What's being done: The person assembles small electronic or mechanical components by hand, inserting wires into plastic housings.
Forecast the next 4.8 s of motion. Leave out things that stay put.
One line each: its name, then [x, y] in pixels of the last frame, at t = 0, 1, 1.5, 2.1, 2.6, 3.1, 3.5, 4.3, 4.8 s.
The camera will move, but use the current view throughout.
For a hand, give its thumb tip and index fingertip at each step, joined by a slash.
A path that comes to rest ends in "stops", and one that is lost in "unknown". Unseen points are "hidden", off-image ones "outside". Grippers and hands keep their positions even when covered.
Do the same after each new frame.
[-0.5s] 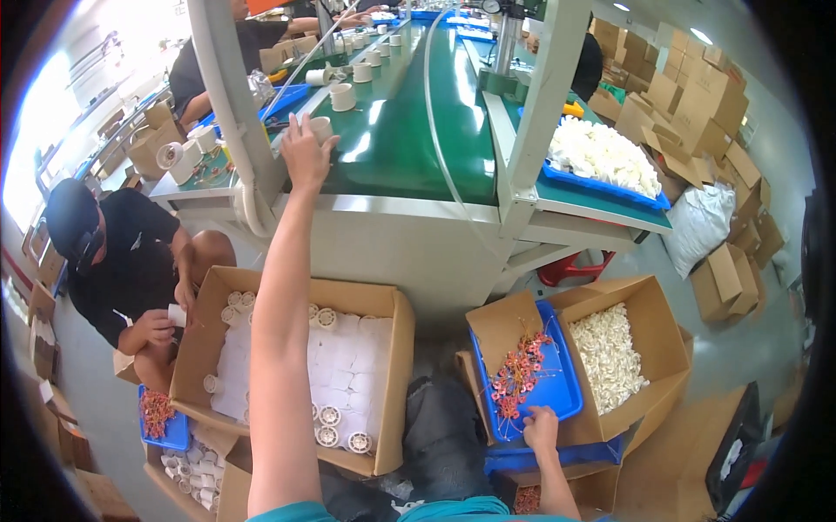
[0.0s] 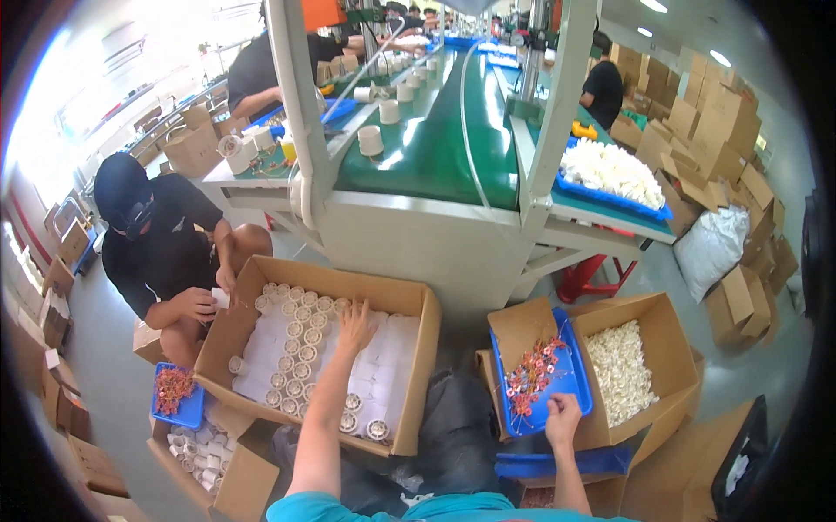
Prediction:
white plastic cylindrical housing: hidden [384, 428] [399, 487] [388, 444] [396, 443] [403, 446] [402, 453] [408, 455] [379, 298]
small red coil with wire leads: [554, 402] [453, 408] [442, 432] [446, 438] [436, 441] hidden hidden hidden hidden
left hand: [373, 326]/[363, 303] [414, 443]/[401, 408] [419, 499]/[422, 470] [416, 445]/[393, 424] [417, 444]/[399, 422] [418, 446]/[411, 426] [426, 451]/[411, 433] [427, 449]/[417, 432] [404, 310]/[391, 280]
right hand: [549, 404]/[551, 399] [464, 410]/[455, 399] [446, 435]/[444, 422] [454, 442]/[455, 431] [435, 449]/[439, 434] [418, 453]/[415, 442] [419, 457]/[415, 447] [421, 452]/[419, 447] [525, 398]/[527, 391]

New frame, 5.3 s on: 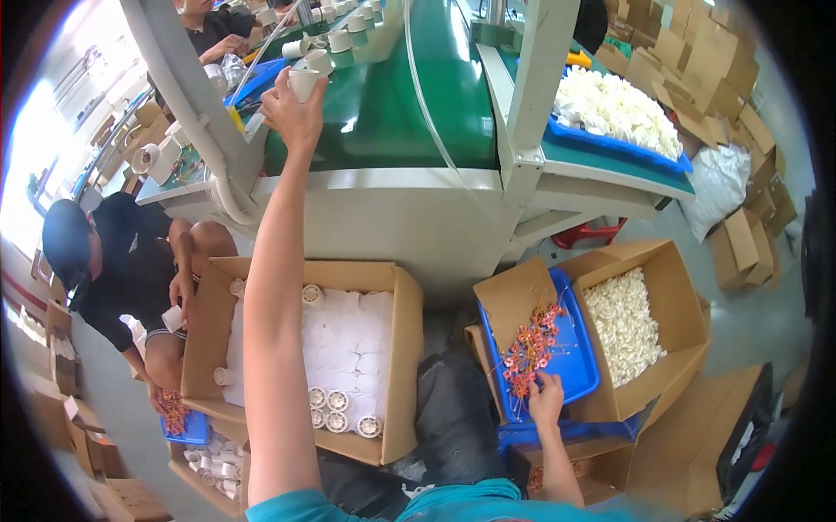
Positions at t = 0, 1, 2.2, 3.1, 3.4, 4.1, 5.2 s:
small red coil with wire leads: [536, 380] [594, 380] [422, 434] [419, 468] [422, 470] [419, 467] [396, 471]
left hand: [322, 81]/[284, 73] [359, 305]/[348, 285] [415, 473]/[398, 456] [397, 455]/[374, 442] [397, 455]/[376, 442] [402, 461]/[383, 447] [413, 464]/[402, 451]
right hand: [531, 385]/[538, 377] [592, 386]/[592, 372] [434, 436]/[422, 424] [430, 470]/[424, 461] [430, 473]/[426, 463] [422, 473]/[418, 464] [403, 477]/[399, 468]

